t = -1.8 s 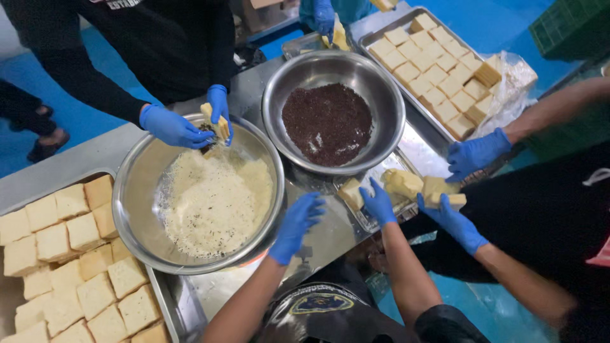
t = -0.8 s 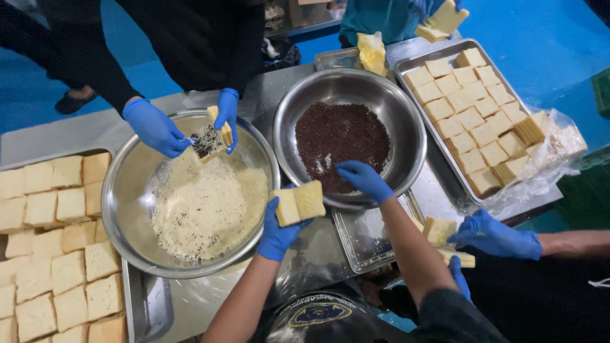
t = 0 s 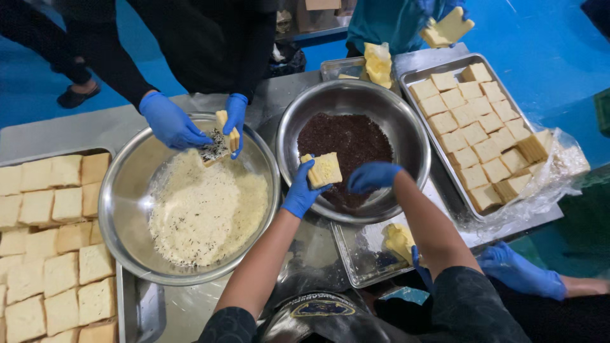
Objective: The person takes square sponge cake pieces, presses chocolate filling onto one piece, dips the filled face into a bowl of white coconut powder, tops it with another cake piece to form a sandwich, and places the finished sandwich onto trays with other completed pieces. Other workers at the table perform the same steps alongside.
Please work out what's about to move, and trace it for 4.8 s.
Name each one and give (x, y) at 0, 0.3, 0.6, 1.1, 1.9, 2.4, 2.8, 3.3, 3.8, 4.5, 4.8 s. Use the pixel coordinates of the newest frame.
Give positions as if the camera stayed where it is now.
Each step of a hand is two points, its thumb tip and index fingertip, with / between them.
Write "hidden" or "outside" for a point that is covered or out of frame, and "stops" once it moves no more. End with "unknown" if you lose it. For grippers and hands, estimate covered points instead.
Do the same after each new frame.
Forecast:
square sponge cake sandwich: (323, 170) (328, 173) (327, 173) (324, 169) (321, 165) (310, 165) (156, 213) (98, 247) (115, 240) (149, 217) (147, 218)
left hand: (310, 161)/(315, 156) (314, 160)/(324, 159) (314, 158)/(325, 158) (314, 154)/(327, 156) (312, 149)/(325, 150) (295, 153)/(309, 150) (151, 213)/(160, 194) (98, 244)/(114, 223) (114, 234)/(128, 216) (145, 206)/(164, 197) (143, 206)/(164, 195)
right hand: (352, 191)/(347, 191) (350, 165)/(345, 163) (344, 166)/(340, 163) (339, 162)/(336, 159) (330, 158)/(326, 155) (350, 143)/(347, 135) (230, 205)/(222, 191) (198, 224)/(191, 218) (195, 224)/(190, 216) (167, 197)/(159, 194) (165, 198)/(160, 196)

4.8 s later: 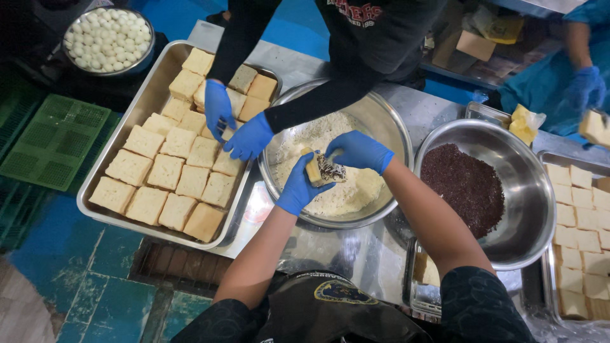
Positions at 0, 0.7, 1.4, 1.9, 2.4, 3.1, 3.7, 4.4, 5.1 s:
square sponge cake sandwich: (324, 169) (322, 168) (321, 170) (308, 170) (230, 132) (195, 116) (208, 121) (216, 127) (209, 132)
left hand: (309, 155)/(320, 154) (309, 155)/(322, 154) (303, 158)/(316, 156) (315, 164)/(295, 153) (215, 127)/(211, 120) (200, 111)/(199, 103) (203, 111)/(209, 112) (211, 124)/(209, 136) (187, 136)/(187, 139)
right hand: (335, 159)/(329, 155) (329, 160)/(322, 158) (353, 157)/(348, 149) (327, 173)/(322, 165) (235, 129)/(236, 118) (290, 125)/(289, 117) (292, 133)/(291, 124) (301, 138)/(299, 130) (321, 152)/(317, 143)

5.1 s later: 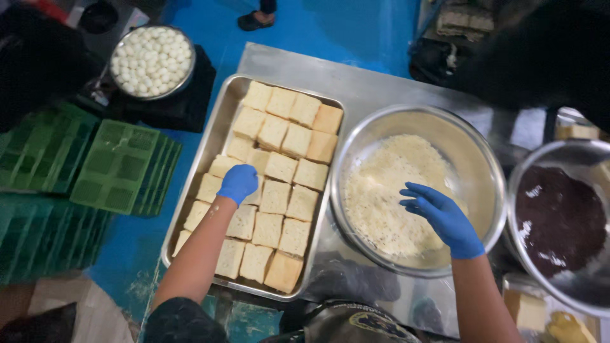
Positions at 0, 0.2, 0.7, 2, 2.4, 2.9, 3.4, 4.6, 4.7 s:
square sponge cake sandwich: (525, 310) (525, 310) (525, 310) (515, 269) (500, 259) (527, 242) (558, 242) stops
left hand: (256, 175)/(255, 177) (257, 172)/(258, 172) (357, 238)/(363, 230) (513, 254)/(527, 250) (497, 249)/(503, 235) (526, 229)/(528, 223) (567, 226)/(572, 231) (569, 223)/(571, 226) (564, 221)/(566, 223)
right hand: (418, 201)/(407, 187) (443, 220)/(434, 204) (540, 340)/(556, 342) (585, 281)/(576, 271) (516, 256)/(533, 245) (566, 268)/(561, 261) (604, 248)/(595, 242) (595, 238)/(588, 227) (601, 231)/(596, 220)

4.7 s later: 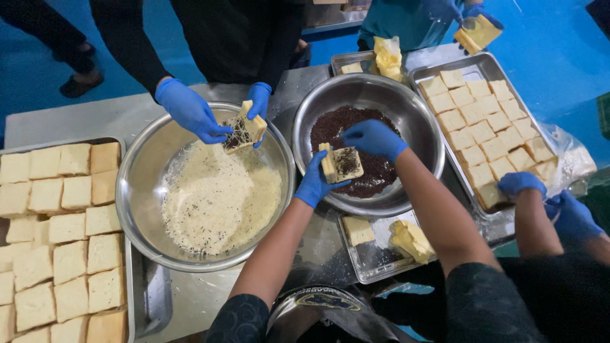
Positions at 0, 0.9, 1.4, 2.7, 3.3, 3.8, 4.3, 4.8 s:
square sponge cake sandwich: (341, 164) (339, 162) (343, 163) (185, 231) (187, 219) (191, 214) (194, 216) (198, 217)
left hand: (324, 149)/(339, 149) (325, 146)/(336, 146) (324, 144)/(347, 146) (160, 235)/(175, 218) (163, 219)/(178, 202) (170, 211)/(183, 198) (171, 214)/(187, 200) (175, 219)/(187, 202)
right hand: (347, 144)/(344, 137) (355, 150)/(353, 147) (355, 144)/(352, 138) (254, 201)/(251, 197) (249, 201)/(246, 191) (249, 197)/(248, 189) (245, 198)/(244, 188) (245, 196)/(240, 190)

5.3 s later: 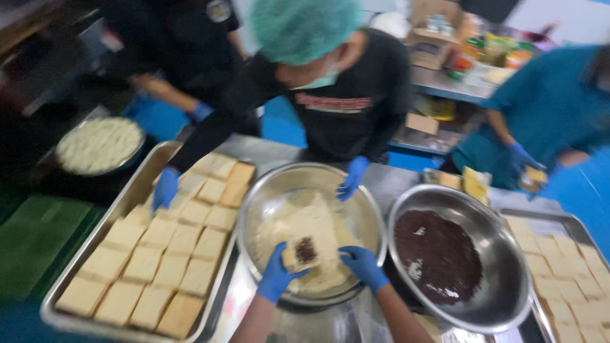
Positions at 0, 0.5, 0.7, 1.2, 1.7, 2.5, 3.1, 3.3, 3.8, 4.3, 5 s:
square sponge cake sandwich: (300, 253) (312, 248) (313, 249) (312, 249) (310, 249) (311, 251) (303, 252) (296, 253) (221, 205) (131, 205) (134, 214)
left hand: (310, 268)/(291, 237) (300, 234)/(307, 228) (299, 234)/(310, 232) (299, 233)/(313, 235) (297, 233)/(311, 235) (298, 236)/(310, 234) (285, 239)/(296, 230) (297, 241)/(286, 228) (194, 221)/(190, 211) (79, 302)/(85, 287) (83, 295)/(94, 279)
right hand: (337, 255)/(338, 246) (331, 237)/(330, 231) (329, 240)/(326, 233) (326, 240)/(322, 234) (321, 240)/(319, 234) (319, 242)/(316, 237) (334, 240)/(333, 232) (318, 242)/(309, 241) (225, 198)/(225, 192) (126, 201)/(135, 192) (129, 216)/(133, 206)

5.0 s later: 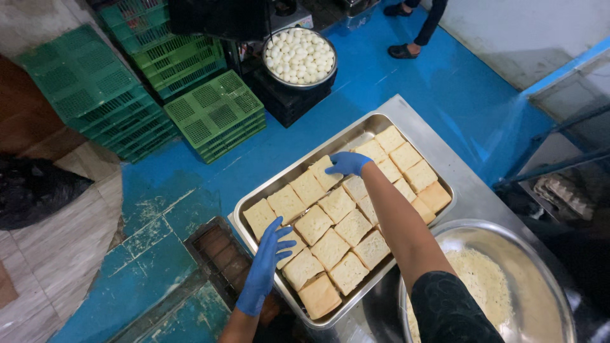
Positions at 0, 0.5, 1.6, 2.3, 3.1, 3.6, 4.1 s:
left hand: (275, 235)/(281, 219) (356, 261)/(366, 248) outside outside outside outside outside
right hand: (321, 171)/(324, 158) (454, 317)/(449, 301) outside outside outside outside outside

